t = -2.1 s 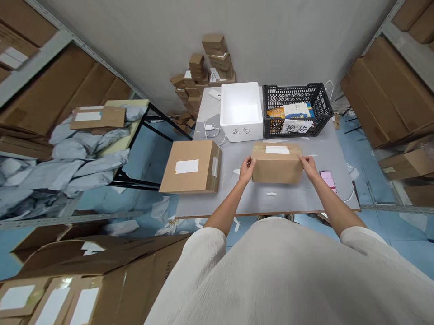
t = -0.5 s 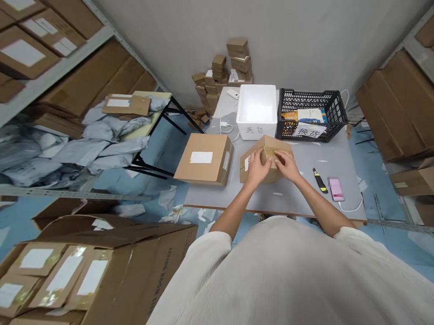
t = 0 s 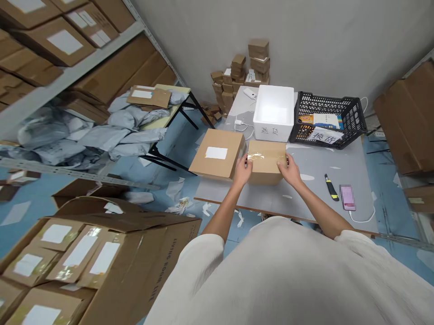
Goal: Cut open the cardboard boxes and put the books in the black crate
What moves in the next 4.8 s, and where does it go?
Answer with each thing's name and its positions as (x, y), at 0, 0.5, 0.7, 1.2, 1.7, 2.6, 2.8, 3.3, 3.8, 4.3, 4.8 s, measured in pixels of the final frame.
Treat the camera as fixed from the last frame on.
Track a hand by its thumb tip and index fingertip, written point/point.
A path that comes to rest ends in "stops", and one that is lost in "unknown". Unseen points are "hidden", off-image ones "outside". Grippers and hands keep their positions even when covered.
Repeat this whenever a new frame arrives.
small taped cardboard box: (267, 162) (304, 160) (317, 164) (313, 162) (290, 160) (295, 170) (295, 170) (295, 168) (293, 168) (295, 168) (298, 169)
black and yellow utility knife: (332, 188) (332, 188) (332, 188) (332, 188) (332, 188) (332, 188) (332, 188) (330, 185) (326, 182) (335, 181) (309, 161)
left hand: (251, 160)/(249, 153) (289, 158)/(289, 151) (301, 162)/(300, 155) (317, 170)/(318, 162) (279, 160)/(275, 153) (277, 176)/(280, 169) (288, 177)/(290, 170) (289, 178)/(289, 170) (288, 178)/(289, 170) (289, 178)/(290, 171) (281, 177)/(284, 170)
right hand: (278, 163)/(284, 153) (318, 162)/(325, 152) (330, 166)/(336, 158) (335, 165)/(333, 160) (304, 172)/(307, 166) (313, 180)/(319, 172) (320, 180)/(322, 175) (329, 191)/(329, 189) (325, 189)/(326, 184) (333, 179)/(334, 179) (308, 164)/(306, 161)

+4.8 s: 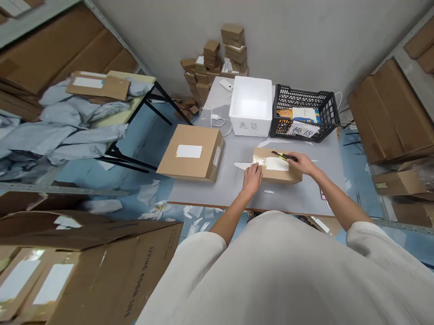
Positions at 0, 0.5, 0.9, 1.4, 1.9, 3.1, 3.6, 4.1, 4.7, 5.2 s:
black and yellow utility knife: (286, 157) (266, 162) (265, 162) (265, 160) (268, 159) (299, 163) (312, 165) (315, 168) (311, 166) (312, 170)
left hand: (260, 174)/(264, 167) (261, 177)/(265, 169) (261, 177)/(265, 169) (261, 175)/(264, 167) (260, 175)/(263, 167) (263, 174)/(263, 164) (263, 173)/(261, 163) (287, 179)/(288, 165) (284, 182)/(287, 166) (284, 183)/(287, 166)
right hand: (286, 160)/(284, 157) (268, 164)/(267, 162) (269, 164)/(268, 163) (270, 161)/(270, 161) (274, 162)/(273, 161) (299, 165)/(296, 164) (315, 167)/(312, 166) (317, 171)/(313, 170) (311, 168)/(308, 169) (308, 172)/(311, 176)

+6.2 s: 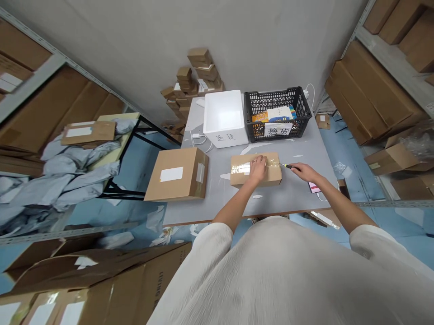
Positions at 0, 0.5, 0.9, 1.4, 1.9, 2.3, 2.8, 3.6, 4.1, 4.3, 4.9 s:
black and yellow utility knife: (290, 166) (289, 168) (291, 166) (289, 165) (290, 160) (265, 156) (274, 161) (276, 155) (279, 156) (279, 164) (286, 167)
left hand: (265, 166)/(267, 159) (266, 166)/(266, 156) (266, 166)/(267, 156) (265, 165)/(261, 157) (264, 169)/(262, 160) (254, 183)/(254, 178) (253, 177)/(252, 171) (275, 181)/(268, 163) (257, 185)/(265, 167) (264, 185)/(264, 168) (268, 186)/(269, 171)
right hand: (291, 169)/(288, 168) (291, 171)/(288, 166) (293, 169)/(290, 164) (292, 167)/(289, 163) (290, 164)/(290, 158) (267, 159)/(266, 156) (273, 166)/(275, 164) (275, 159)/(277, 158) (277, 160)/(280, 160) (277, 165)/(280, 166) (286, 168)/(289, 170)

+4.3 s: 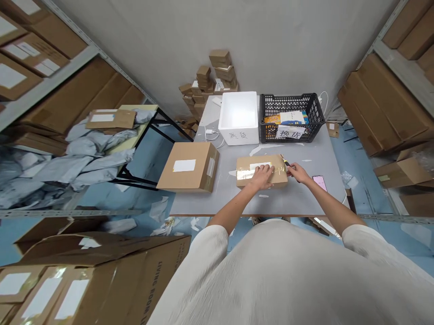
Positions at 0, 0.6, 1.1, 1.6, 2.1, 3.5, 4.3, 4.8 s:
small taped cardboard box: (262, 171) (262, 171) (262, 172) (261, 172) (262, 171) (262, 172) (262, 172) (269, 176)
black and yellow utility knife: (289, 166) (296, 169) (291, 168) (294, 173) (300, 170) (302, 165) (291, 167) (296, 165)
left hand: (272, 185)/(274, 168) (276, 187)/(278, 172) (277, 188)/(279, 172) (276, 188)/(279, 172) (273, 170)/(276, 160) (274, 168)/(274, 158) (255, 187)/(247, 171) (257, 183)/(248, 167)
right hand: (287, 167)/(289, 168) (296, 170)/(299, 173) (295, 168)/(294, 168) (295, 177)/(299, 179) (300, 169)/(302, 173) (302, 169)/(301, 163) (291, 173)/(291, 169) (294, 170)/(295, 167)

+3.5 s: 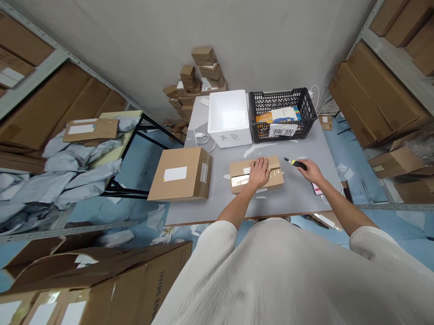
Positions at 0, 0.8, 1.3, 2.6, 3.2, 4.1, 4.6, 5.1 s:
small taped cardboard box: (256, 174) (257, 174) (264, 178) (268, 168) (272, 180) (269, 171) stops
black and yellow utility knife: (296, 163) (286, 167) (290, 165) (295, 174) (302, 166) (277, 163) (260, 166) (259, 165)
left hand: (268, 169)/(267, 159) (251, 190)/(240, 174) (252, 186)/(242, 170) (252, 181)/(248, 175) (252, 176)/(247, 177) (254, 180)/(258, 174) stops
right hand: (297, 167)/(295, 161) (286, 173)/(286, 168) (289, 170)/(290, 167) (292, 176)/(295, 174) (300, 169)/(301, 168) (279, 165)/(277, 167) (260, 167)/(263, 169) (260, 166)/(263, 168)

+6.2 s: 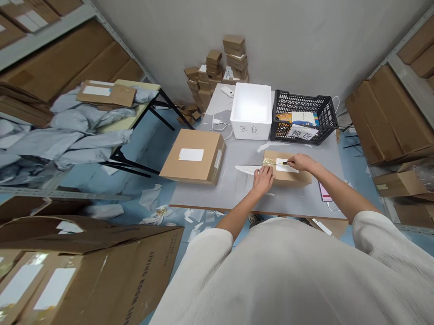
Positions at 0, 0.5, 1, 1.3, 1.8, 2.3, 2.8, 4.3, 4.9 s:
black and yellow utility knife: (288, 162) (291, 165) (301, 166) (317, 167) (326, 168) (323, 172) (316, 169) (314, 173) (323, 169)
left hand: (272, 176)/(275, 168) (272, 176)/(274, 169) (271, 176)/(273, 168) (270, 176)/(272, 168) (278, 176)/(279, 166) (293, 183)/(294, 169) (291, 184)/(293, 169) (291, 166)/(292, 154) (293, 166)/(292, 156)
right hand: (289, 163)/(289, 167) (290, 165)/(290, 168) (304, 166)/(305, 170) (315, 168)/(316, 171) (326, 169)/(330, 174) (323, 173)/(325, 177) (318, 170)/(316, 171) (317, 177)/(313, 171) (324, 172)/(323, 166)

